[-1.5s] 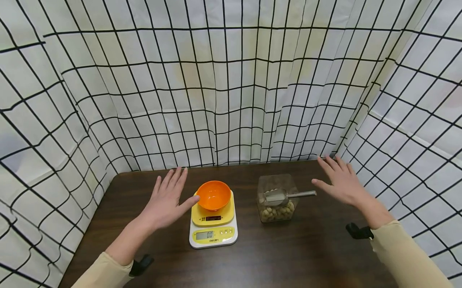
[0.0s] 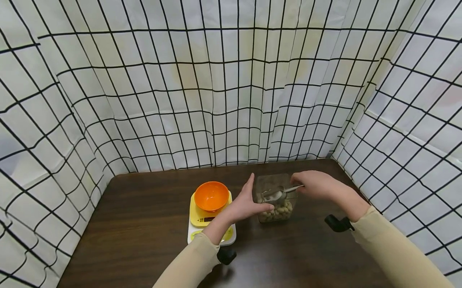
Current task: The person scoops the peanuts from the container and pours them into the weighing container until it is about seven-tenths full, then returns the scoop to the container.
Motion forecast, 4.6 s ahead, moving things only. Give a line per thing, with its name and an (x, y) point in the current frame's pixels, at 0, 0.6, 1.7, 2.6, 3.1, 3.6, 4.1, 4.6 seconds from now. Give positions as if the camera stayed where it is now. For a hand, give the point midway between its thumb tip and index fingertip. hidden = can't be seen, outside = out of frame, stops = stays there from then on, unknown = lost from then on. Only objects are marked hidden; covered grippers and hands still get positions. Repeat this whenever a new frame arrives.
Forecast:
metal scoop: (278, 194) (280, 187) (280, 187) (281, 190) (283, 190) (280, 188) stops
right hand: (284, 187) (280, 178) (277, 176) (275, 184) (280, 181) (279, 180) stops

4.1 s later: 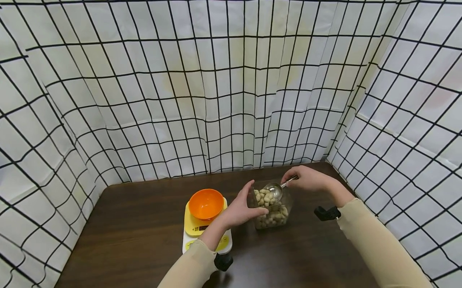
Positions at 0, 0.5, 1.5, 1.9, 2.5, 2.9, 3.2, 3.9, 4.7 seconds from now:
metal scoop: (275, 191) (276, 190) (281, 186) (283, 185) (283, 180) (273, 176) (258, 177) (234, 184) (231, 186)
scoopful of peanuts: (264, 197) (265, 196) (269, 193) (271, 192) (271, 184) (259, 179) (245, 181) (222, 187) (210, 205)
left hand: (251, 193) (251, 193) (252, 193) (252, 193) (246, 190) (215, 187) (194, 197) (192, 204) (193, 205)
right hand: (275, 183) (276, 182) (282, 179) (285, 178) (286, 175) (276, 172) (263, 173) (238, 178) (235, 178)

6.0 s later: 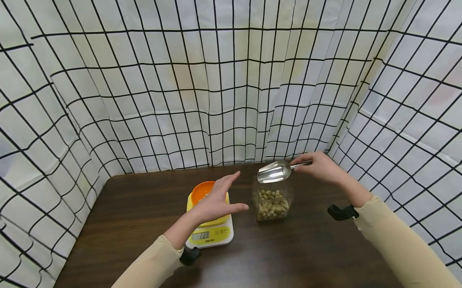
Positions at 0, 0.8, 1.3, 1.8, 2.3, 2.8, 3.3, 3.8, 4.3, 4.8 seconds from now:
metal scoop: (279, 171) (280, 183) (276, 189) (275, 190) (275, 189) (277, 185) (277, 186) (279, 182) (281, 178) (282, 176)
scoopful of peanuts: hidden hidden hidden hidden (267, 194) (267, 192) (267, 193) (268, 190) (270, 185) (273, 182)
left hand: (235, 188) (253, 186) stops
right hand: (283, 165) (279, 174) (272, 180) (269, 184) (274, 180) (276, 176) (276, 177) (279, 174) (282, 170) (284, 170)

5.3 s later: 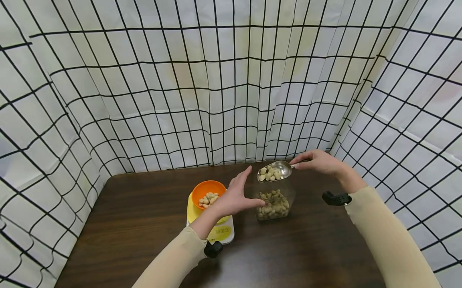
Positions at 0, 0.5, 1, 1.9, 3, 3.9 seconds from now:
metal scoop: (280, 170) (263, 168) (244, 172) (231, 180) (261, 167) (279, 181)
scoopful of peanuts: (269, 174) (252, 171) (234, 175) (215, 193) hidden hidden
left hand: (249, 182) (214, 176) (196, 187) (196, 196) (204, 184) (250, 187)
right hand: (283, 165) (267, 164) (249, 167) (234, 173) (266, 161) (279, 172)

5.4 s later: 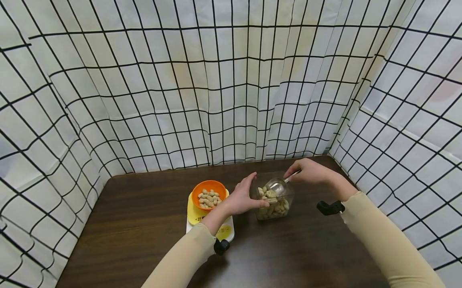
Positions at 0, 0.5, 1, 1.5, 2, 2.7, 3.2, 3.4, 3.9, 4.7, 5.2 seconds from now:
metal scoop: (277, 186) (278, 186) (278, 185) (280, 180) (285, 176) (278, 169) (258, 169) (250, 170) (236, 174) (227, 180) (233, 175)
scoopful of peanuts: (267, 194) (267, 192) (268, 191) (270, 186) (274, 180) (265, 173) (245, 173) (237, 174) (223, 179) (214, 190) (210, 193)
right hand: (277, 177) (279, 176) (277, 177) (281, 172) (287, 169) (281, 164) (263, 164) (254, 165) (240, 170) (230, 172) (236, 166)

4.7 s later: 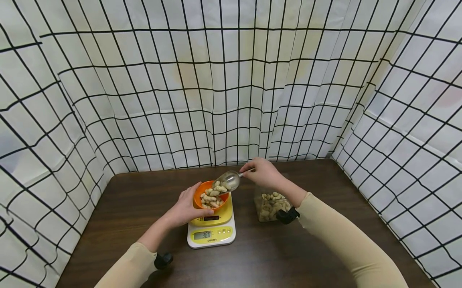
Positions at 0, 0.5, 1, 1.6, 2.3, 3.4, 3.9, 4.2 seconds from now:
metal scoop: (230, 181) (236, 175) (253, 169) (280, 174) (280, 187) (276, 191) (279, 187) (279, 185)
left hand: (199, 195) (199, 195) (202, 188) (237, 186) (255, 187) stops
right hand: (233, 173) (239, 167) (258, 162) (284, 163) (278, 177) (274, 182) (283, 176) (283, 176)

